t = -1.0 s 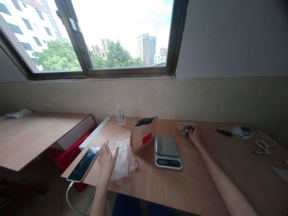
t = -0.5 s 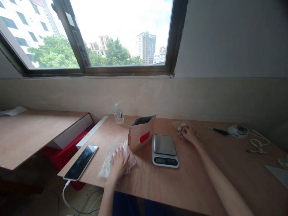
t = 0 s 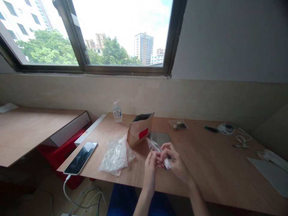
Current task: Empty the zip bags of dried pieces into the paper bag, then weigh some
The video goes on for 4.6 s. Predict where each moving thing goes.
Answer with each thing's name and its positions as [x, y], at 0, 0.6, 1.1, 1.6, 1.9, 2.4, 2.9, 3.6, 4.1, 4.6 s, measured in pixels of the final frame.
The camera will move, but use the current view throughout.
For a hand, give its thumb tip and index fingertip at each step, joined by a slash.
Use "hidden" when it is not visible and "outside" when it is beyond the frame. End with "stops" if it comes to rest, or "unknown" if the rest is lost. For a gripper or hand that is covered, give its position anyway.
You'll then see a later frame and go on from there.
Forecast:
clear zip bag with red seal: [159, 153] [147, 162] [149, 162] [148, 160] [147, 162] [148, 163] [148, 165] [147, 163] [159, 155] [149, 151]
left hand: [157, 153]/[160, 156] [145, 154]/[146, 157] [150, 157]/[150, 163] [148, 156]/[148, 163] [148, 157]/[147, 165] [150, 157]/[150, 163] [148, 158]/[148, 168] [149, 161]/[149, 169] [147, 159]/[145, 172] [142, 160]/[136, 147]
right hand: [162, 158]/[163, 162] [152, 161]/[149, 160] [150, 161]/[150, 158] [150, 159]/[148, 160] [150, 159]/[149, 163] [151, 159]/[149, 158] [150, 160]/[147, 161] [149, 160]/[148, 165] [173, 150]/[172, 151] [159, 142]/[157, 143]

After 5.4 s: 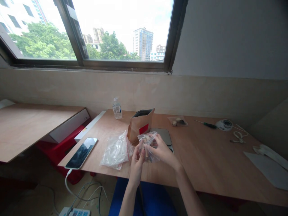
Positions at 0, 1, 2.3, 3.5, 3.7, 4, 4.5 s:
clear zip bag with red seal: [149, 146] [148, 146] [139, 146] [140, 143] [144, 143] [142, 140] [144, 142]
bunch of tan dried slices: [148, 143] [150, 140] [148, 111] hidden hidden hidden hidden
bunch of dark brown dried pieces: hidden [150, 151] [141, 153] [141, 151] [143, 149] [141, 146] [144, 144]
left hand: [144, 150]/[142, 141] [146, 151]/[143, 142] [136, 147]/[136, 141] [139, 154]/[136, 139] [142, 152]/[140, 140] [142, 149]/[138, 140] [139, 148]/[141, 143]
right hand: [147, 145]/[146, 136] [147, 140]/[146, 134] [151, 112]/[150, 106] [149, 129]/[143, 132] [146, 140]/[143, 141] [143, 140]/[142, 145] [142, 145]/[138, 140]

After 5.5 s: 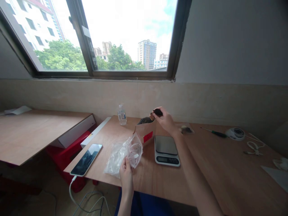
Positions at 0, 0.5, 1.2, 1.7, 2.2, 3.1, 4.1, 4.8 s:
clear zip bag with red seal: [134, 151] [135, 151] [145, 155] [146, 161] [134, 166] [124, 159] [121, 158] [121, 158]
clear zip bag with red seal: [186, 130] [186, 130] [186, 130] [186, 130] [186, 130] [182, 127] [169, 183] [156, 169]
bunch of dark brown dried pieces: [157, 113] [152, 116] hidden hidden hidden hidden hidden hidden
left hand: [128, 156]/[131, 153] [129, 156]/[131, 153] [139, 157]/[139, 152] [138, 157]/[140, 154] [129, 154]/[128, 156] [126, 156]/[126, 149] [166, 176]/[165, 184] [157, 160]/[157, 170]
right hand: [153, 114]/[153, 113] [149, 118]/[149, 113] [150, 140]/[148, 140] [151, 142]/[147, 144] [166, 140]/[163, 139] [187, 129]/[187, 130] [174, 157]/[174, 152] [159, 165]/[157, 167]

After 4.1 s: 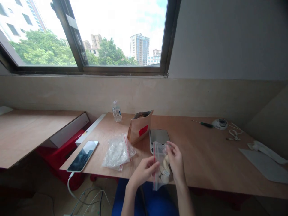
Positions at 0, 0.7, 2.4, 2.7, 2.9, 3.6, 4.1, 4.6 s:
clear zip bag with red seal: [162, 166] [150, 155] [152, 144] [146, 143] [146, 144] [141, 142] [137, 141] [138, 140]
pale round dried piece: [166, 164] hidden [152, 145] [144, 144] [146, 144] [156, 134] [144, 111] [146, 113]
pale dried slices: [165, 176] hidden [154, 153] [149, 150] [149, 152] [144, 150] [140, 149] [140, 148]
left hand: [160, 162]/[159, 170] [152, 150]/[152, 158] [148, 151]/[153, 145] [144, 150]/[142, 144] [143, 150]/[142, 144] [137, 148]/[141, 142] [132, 149]/[136, 142] [133, 149]/[137, 141]
right hand: [167, 146]/[167, 142] [154, 154]/[152, 156] [163, 136]/[160, 136] [157, 143]/[154, 143] [151, 147]/[147, 141] [154, 137]/[152, 130] [146, 113]/[142, 108] [147, 114]/[144, 112]

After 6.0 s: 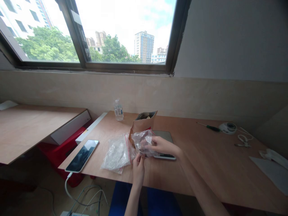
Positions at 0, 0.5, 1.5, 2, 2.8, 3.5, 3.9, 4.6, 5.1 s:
clear zip bag with red seal: [144, 143] [140, 141] [135, 139] [138, 139] [134, 139] [136, 139] [144, 141] [150, 148] [140, 161]
pale dried slices: [144, 146] [146, 134] [142, 117] hidden hidden hidden hidden hidden hidden
small dried piece: hidden hidden hidden [139, 146] [143, 126] [140, 117] hidden hidden hidden
left hand: [145, 152]/[146, 148] [139, 150]/[142, 145] [133, 149]/[135, 146] [137, 150]/[137, 144] [132, 149]/[134, 144] [135, 148]/[136, 142] [142, 151]/[142, 144] [140, 154]/[141, 145] [134, 147]/[135, 148]
right hand: [145, 149]/[145, 147] [150, 135]/[147, 133] [145, 117]/[140, 118] [146, 120]/[140, 119] [146, 124]/[146, 123] [142, 117]/[139, 119] [148, 134]/[148, 132] [157, 136]/[154, 138] [148, 142]/[144, 145]

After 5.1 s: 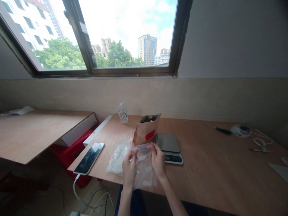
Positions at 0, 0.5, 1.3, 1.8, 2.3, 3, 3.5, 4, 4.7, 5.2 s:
clear zip bag with red seal: [144, 166] [128, 154] stops
brown paper bag with red label: [147, 130] [147, 130] [152, 128] [156, 125] [154, 122] [153, 122] [148, 124] [145, 127] stops
left hand: [138, 150]/[140, 152] [118, 139]/[110, 136] [141, 143]/[132, 131] [139, 131]/[139, 127] [135, 122]/[136, 122] [134, 125]/[134, 126] [124, 126]/[128, 124] [133, 136]/[133, 132] [136, 144]/[134, 134] [138, 141]/[139, 133]
right hand: [152, 145]/[148, 149] [177, 154]/[173, 155] [183, 160]/[179, 158] [180, 164]/[174, 158] [183, 163]/[177, 157] [161, 115]/[158, 110] [156, 128]/[152, 123] [153, 136]/[149, 134] [148, 144]/[145, 141] [145, 144]/[150, 139]

